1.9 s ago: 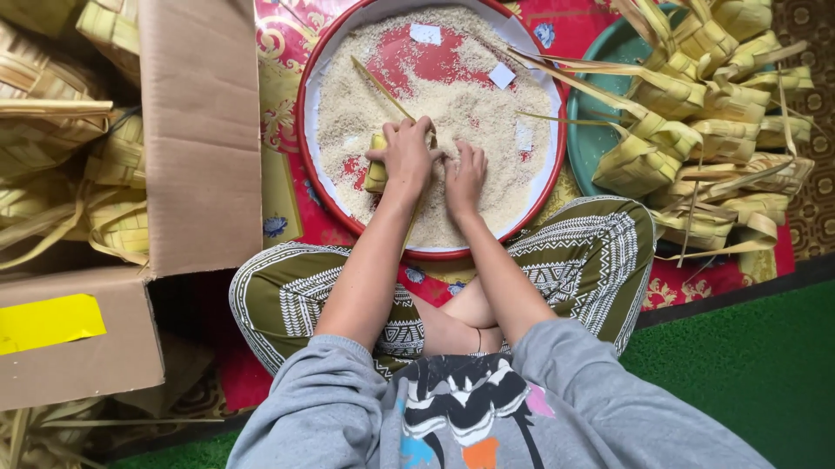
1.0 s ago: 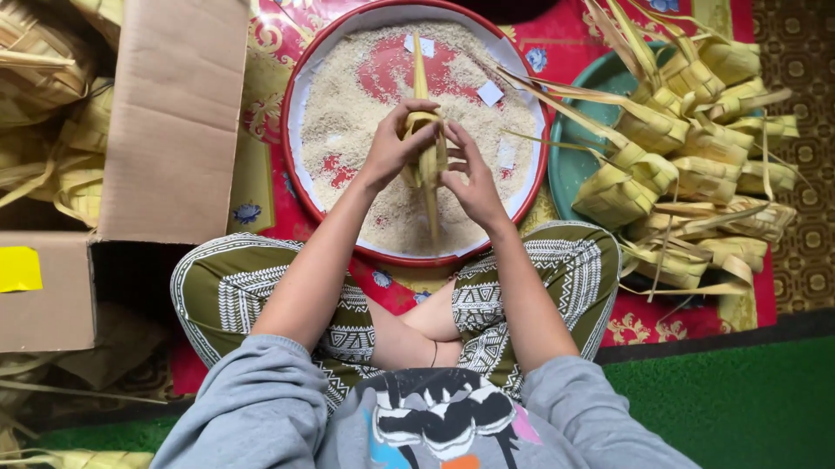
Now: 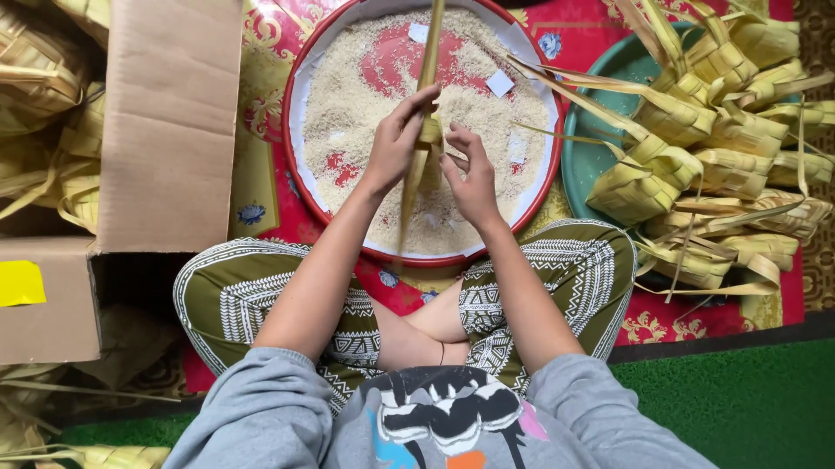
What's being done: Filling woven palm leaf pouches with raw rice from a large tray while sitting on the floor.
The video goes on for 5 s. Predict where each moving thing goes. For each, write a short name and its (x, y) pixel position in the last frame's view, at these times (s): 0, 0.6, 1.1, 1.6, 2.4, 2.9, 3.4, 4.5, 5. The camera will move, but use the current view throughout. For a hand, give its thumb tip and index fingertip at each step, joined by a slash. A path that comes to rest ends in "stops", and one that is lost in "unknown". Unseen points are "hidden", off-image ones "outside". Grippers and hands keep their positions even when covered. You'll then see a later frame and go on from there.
woven palm leaf pouch: (425, 149) (433, 158) (428, 163) (417, 167) (412, 171) (413, 167) (414, 165) (406, 167) (391, 157)
left hand: (421, 113)/(440, 87) (441, 127)/(455, 116) (448, 133)/(438, 130) (425, 116)/(422, 106) (436, 191)/(430, 143) (443, 187)/(437, 144) (445, 178)/(437, 143) (433, 174)/(432, 150) (421, 168)/(415, 143)
right hand: (440, 156)/(448, 136) (434, 150)/(445, 120) (442, 162)/(442, 129) (435, 161)/(433, 134) (489, 198)/(471, 176) (591, 430)/outside (453, 175)/(459, 162) (404, 191)/(430, 185) (436, 159)/(442, 137)

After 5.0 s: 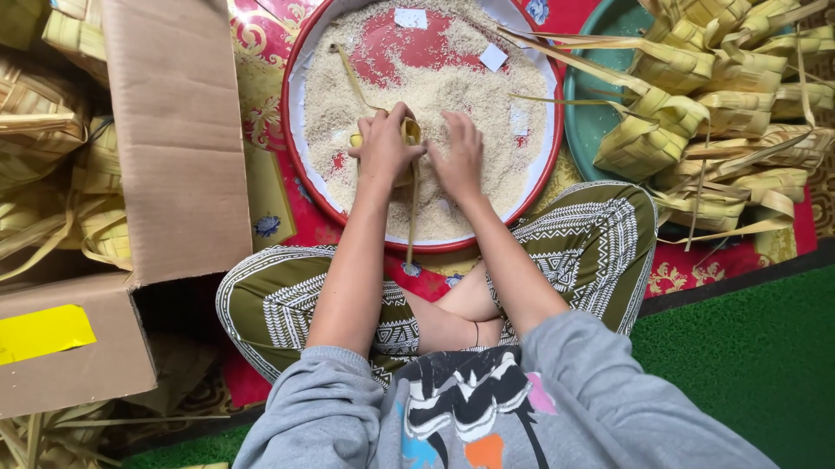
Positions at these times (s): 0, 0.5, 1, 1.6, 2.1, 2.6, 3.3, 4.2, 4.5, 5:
woven palm leaf pouch: (391, 146) (395, 154) (395, 154) (398, 155) (395, 154) (394, 155) (394, 156) (393, 158) (414, 148) (414, 149)
left hand: (423, 152)/(414, 128) (428, 159)/(421, 132) (428, 156)/(423, 133) (436, 156)/(425, 131) (431, 156)/(423, 133) (430, 157)/(423, 132) (428, 156)/(423, 134) (425, 159)/(419, 132) (449, 140)/(427, 106) (441, 133)/(421, 99)
right hand: (437, 141)/(440, 118) (446, 107)/(455, 102) (450, 133)/(446, 129) (457, 141)/(462, 128) (434, 138)/(438, 119) (462, 104)/(456, 96) (455, 118)/(449, 109) (438, 141)/(444, 118) (457, 150)/(453, 133) (416, 145)/(417, 127)

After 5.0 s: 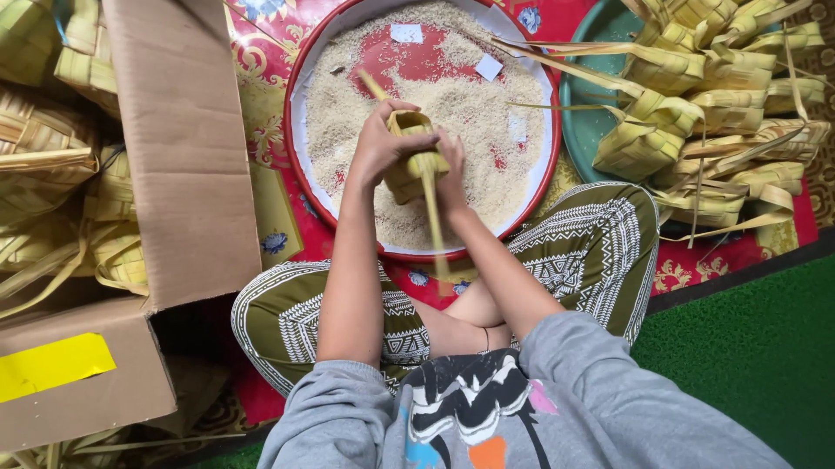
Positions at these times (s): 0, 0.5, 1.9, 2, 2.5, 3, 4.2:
woven palm leaf pouch: (415, 158) (401, 161) (402, 156) (399, 157) stops
left hand: (441, 141)/(419, 108) (435, 160)/(418, 128) (442, 162)/(425, 131) (439, 162)/(423, 132) (432, 160)/(423, 132) stops
right hand: (415, 153)/(416, 134) (435, 157)/(463, 134) (445, 131)/(452, 113) (437, 145)/(449, 119) (449, 115)/(447, 97) (451, 119)/(453, 105) (444, 153)/(458, 139)

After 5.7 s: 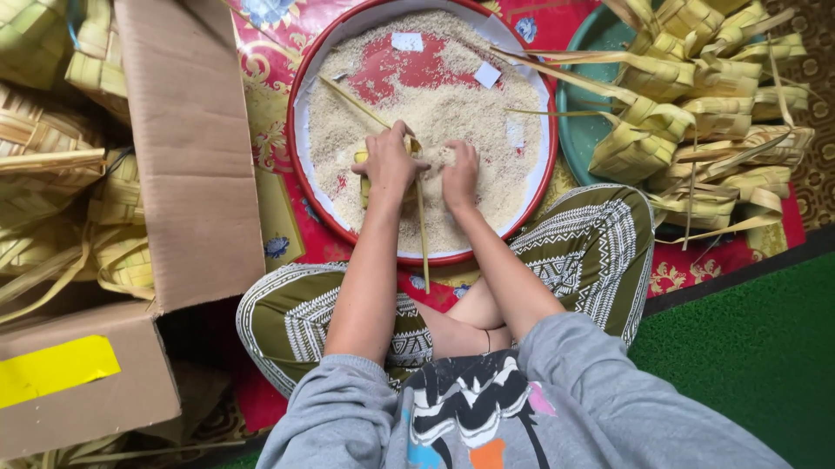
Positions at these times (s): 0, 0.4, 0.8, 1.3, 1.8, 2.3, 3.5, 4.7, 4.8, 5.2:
woven palm leaf pouch: (389, 169) (388, 165) (390, 163) (391, 165) (381, 167) (418, 169) (397, 165) stops
left hand: (429, 165)/(412, 139) (425, 163)/(412, 138) (428, 164)/(413, 137) (429, 165)/(413, 135) (419, 162)/(404, 136) (445, 168)/(432, 140) (431, 167)/(421, 140) (424, 165)/(414, 138) stops
right hand: (447, 162)/(440, 143) (432, 102)/(436, 81) (470, 127)/(470, 120) (459, 172)/(491, 162) (415, 210)/(423, 163) (448, 151)/(453, 110) (451, 100)/(445, 103) (453, 143)/(443, 125) (457, 133)/(456, 115) (447, 137)/(454, 123)

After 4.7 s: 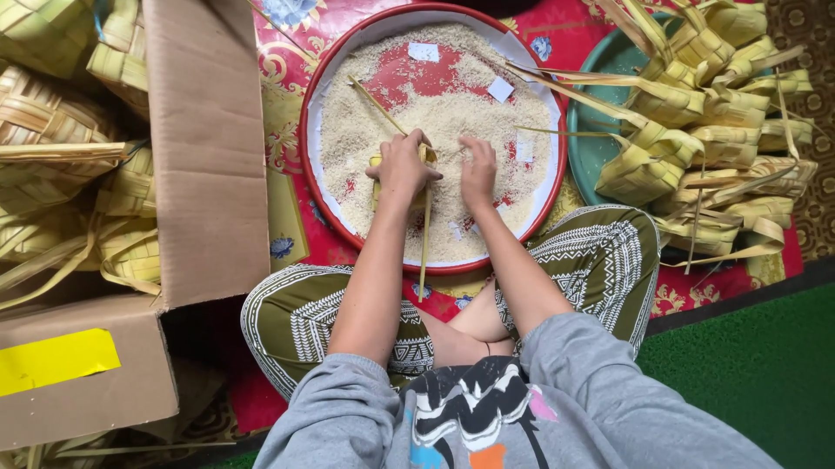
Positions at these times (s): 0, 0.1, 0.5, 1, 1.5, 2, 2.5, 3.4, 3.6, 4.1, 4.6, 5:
woven palm leaf pouch: (403, 173) (403, 174) (405, 174) (405, 176) (404, 176) (406, 175) (404, 176) (403, 176) (403, 176) (411, 181) (407, 191) (406, 196)
right hand: (466, 157)/(457, 139) (471, 148)/(471, 130) (461, 152)/(469, 138) (475, 134)/(473, 117) (464, 150)/(466, 131) (456, 168)/(457, 151) (460, 157)/(467, 141) (438, 146)/(438, 133) (458, 135)/(458, 126) (444, 171)/(443, 152) (437, 184)/(443, 160) (440, 137)/(431, 126)

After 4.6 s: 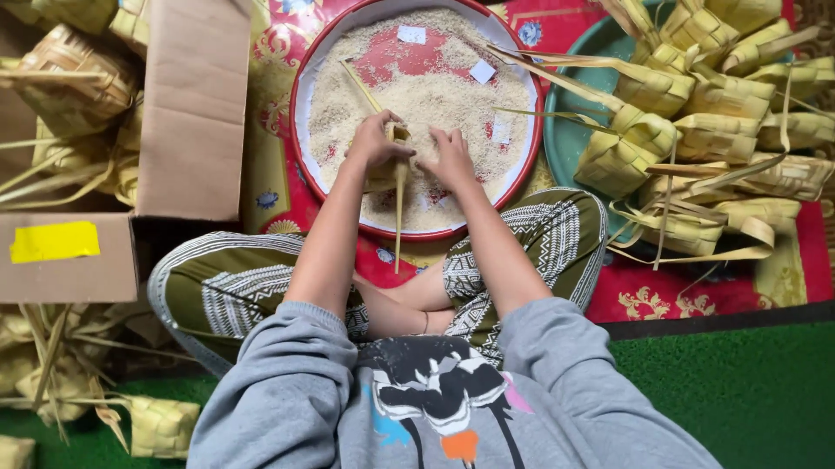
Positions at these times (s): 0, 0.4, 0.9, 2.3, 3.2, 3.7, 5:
woven palm leaf pouch: (385, 156) (383, 161) (391, 129) (368, 141) (385, 137) stops
left hand: (415, 156)/(405, 128) (410, 148)/(398, 122) (412, 130)/(406, 105) (394, 140)/(389, 115) (410, 140)/(409, 116) stops
right hand: (419, 155)/(428, 132) (410, 102)/(403, 92) (426, 140)/(426, 134) (404, 142)/(414, 120) (427, 137)/(433, 128) (415, 131)/(428, 115) (437, 105)/(440, 87)

